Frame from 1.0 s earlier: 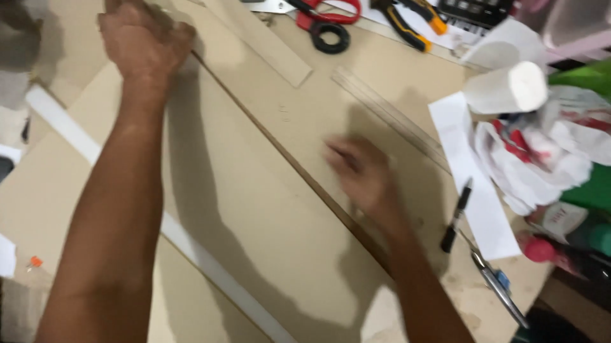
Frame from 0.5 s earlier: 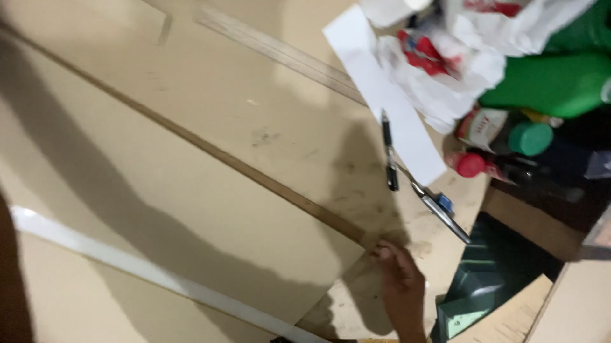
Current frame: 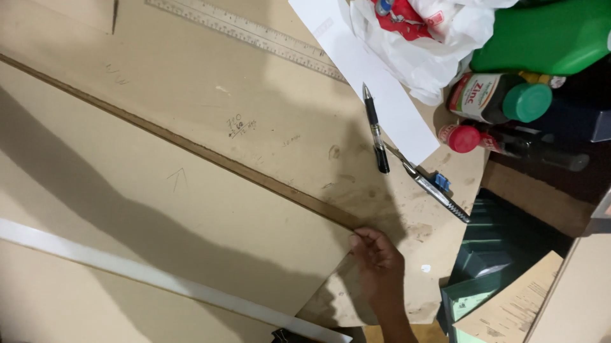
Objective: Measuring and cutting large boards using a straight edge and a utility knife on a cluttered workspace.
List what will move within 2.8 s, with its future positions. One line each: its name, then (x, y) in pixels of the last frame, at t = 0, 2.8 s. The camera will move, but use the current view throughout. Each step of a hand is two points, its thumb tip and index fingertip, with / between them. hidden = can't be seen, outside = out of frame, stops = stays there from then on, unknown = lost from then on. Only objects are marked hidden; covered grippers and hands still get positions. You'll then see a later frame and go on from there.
long beige board: (134, 186) (184, 188)
right hand: (353, 239)/(353, 234) (375, 224)/(367, 225)

